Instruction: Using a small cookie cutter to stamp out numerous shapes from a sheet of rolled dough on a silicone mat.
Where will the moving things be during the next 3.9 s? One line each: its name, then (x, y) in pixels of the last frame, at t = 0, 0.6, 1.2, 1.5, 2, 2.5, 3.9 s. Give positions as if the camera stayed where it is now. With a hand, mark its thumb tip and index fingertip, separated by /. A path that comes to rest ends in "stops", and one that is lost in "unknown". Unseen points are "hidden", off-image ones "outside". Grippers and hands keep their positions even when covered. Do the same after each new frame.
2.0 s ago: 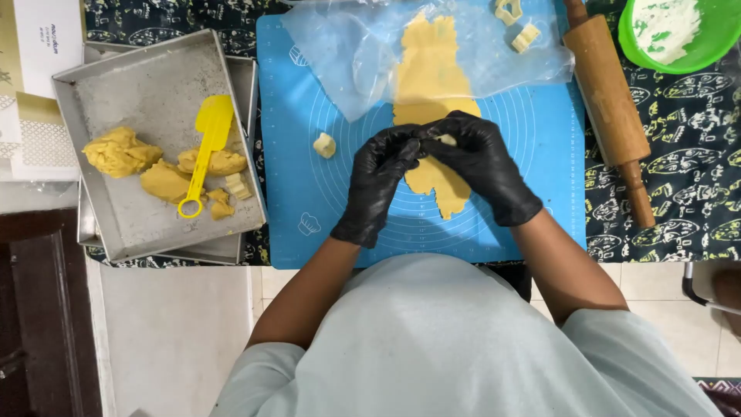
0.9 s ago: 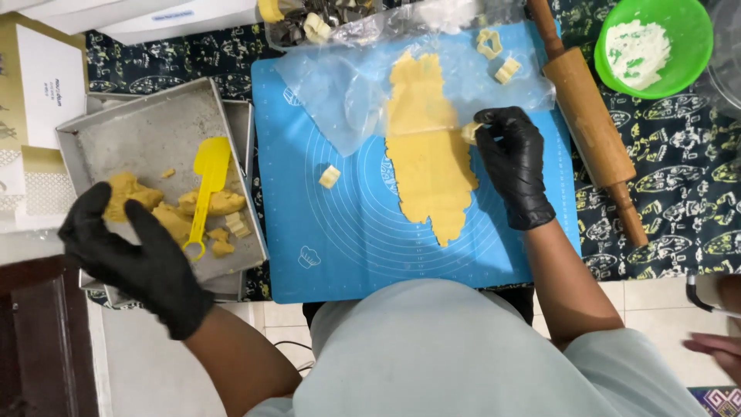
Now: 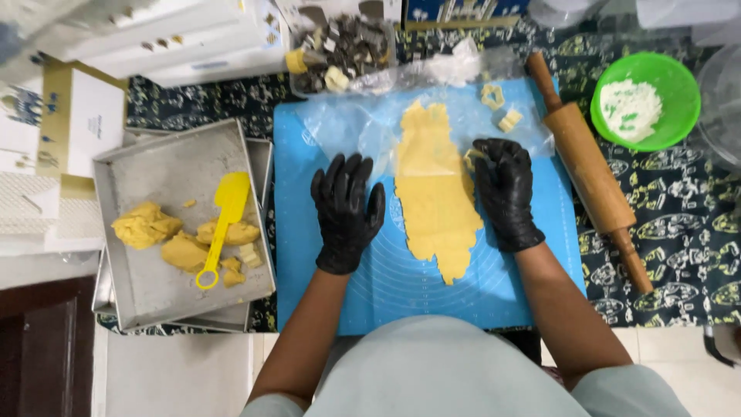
left hand: (381, 185)/(370, 159) (359, 177)/(357, 165) (356, 173)/(356, 165) (355, 172)/(357, 166) (355, 172)/(357, 166) (354, 172)/(357, 167) (350, 174)/(355, 172)

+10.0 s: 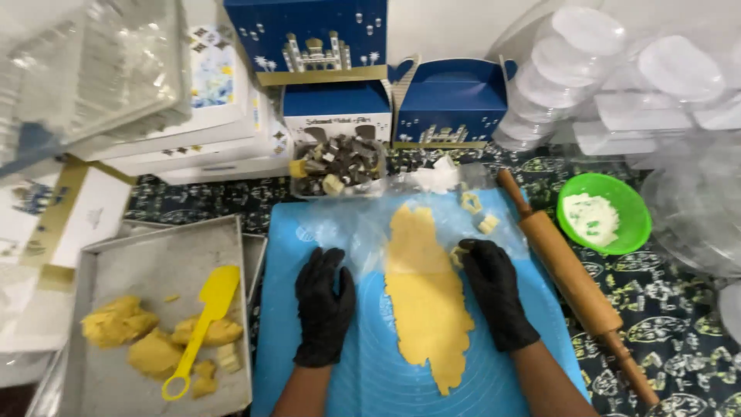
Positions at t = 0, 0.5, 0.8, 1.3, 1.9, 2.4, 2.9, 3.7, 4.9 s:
small cream star-shaped cookie cutter: (457, 255) (453, 255) (452, 256) (451, 256) (451, 256) (453, 259) (458, 299) (476, 277) (462, 248)
left hand: (343, 271)/(340, 252) (338, 266)/(337, 255) (339, 267)/(340, 255) (349, 263)/(345, 245) (349, 256)/(338, 233) (365, 271)/(362, 249) (356, 264)/(351, 249) (333, 253)/(339, 260) (326, 254)/(333, 254)
right hand: (465, 255)/(462, 244) (458, 255)/(456, 243) (457, 259)/(455, 242) (449, 238)/(448, 225) (458, 231)/(451, 220) (444, 271)/(444, 243) (446, 318)/(450, 286) (470, 286)/(477, 263) (459, 254)/(466, 234)

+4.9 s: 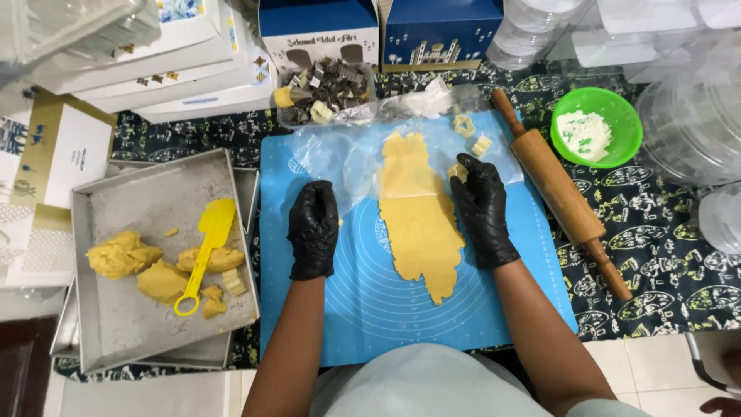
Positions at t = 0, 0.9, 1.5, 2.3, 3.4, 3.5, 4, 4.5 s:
small cream star-shaped cookie cutter: (459, 173) (475, 155) (456, 154) (419, 222) (403, 264) stops
left hand: (324, 185)/(331, 185) (358, 187)/(325, 159) (344, 180)/(326, 153) stops
right hand: (455, 179)/(462, 159) (476, 157)/(477, 140) (453, 162)/(462, 143) (414, 236)/(411, 216) (403, 281)/(392, 252) (402, 280)/(391, 252) (397, 274)/(393, 250) (400, 278)/(400, 261)

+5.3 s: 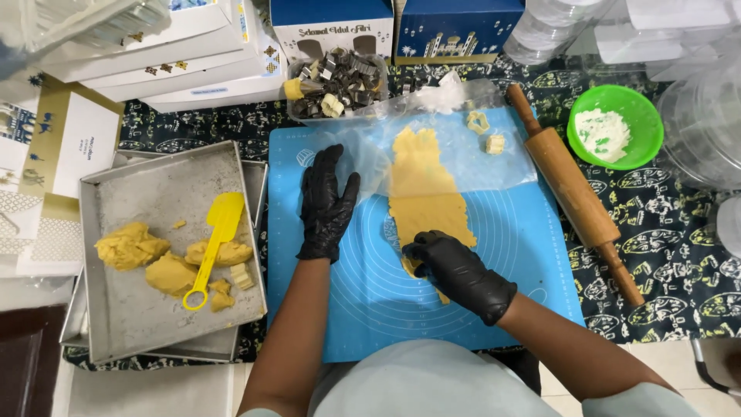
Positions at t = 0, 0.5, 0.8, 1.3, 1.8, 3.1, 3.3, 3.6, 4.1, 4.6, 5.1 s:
small cream star-shaped cookie cutter: (412, 264) (414, 260) (412, 258) (408, 261) (411, 263) (410, 260) (409, 260) (436, 230) (412, 237) stops
right hand: (406, 266)/(400, 255) (412, 268)/(405, 249) (410, 268)/(405, 246) (423, 269)/(414, 256) (412, 269)/(409, 258) (410, 265)/(410, 251) (410, 261)/(410, 247) (431, 242)/(432, 220) (409, 248)/(399, 224) stops

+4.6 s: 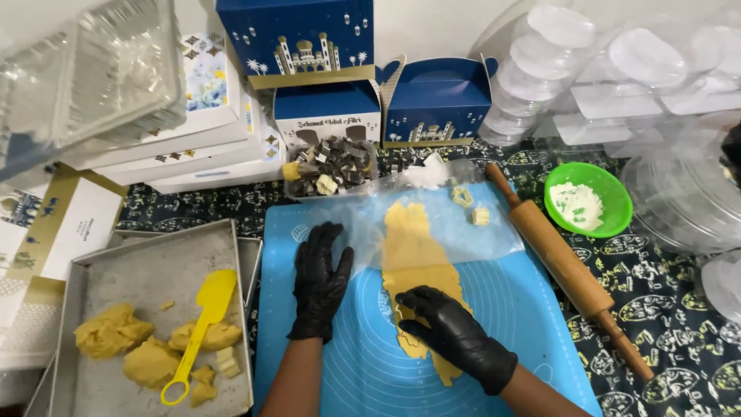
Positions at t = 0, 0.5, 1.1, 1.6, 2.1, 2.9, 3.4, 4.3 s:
small cream star-shaped cookie cutter: (408, 313) (405, 314) (405, 315) (402, 315) (403, 314) (403, 299) (399, 299) (390, 299)
right hand: (402, 325)/(396, 297) (404, 324)/(395, 297) (403, 327)/(399, 314) (401, 326)/(396, 311) (402, 320)/(402, 311) (397, 307)/(394, 287) (396, 300)/(387, 273) (387, 310)/(387, 292)

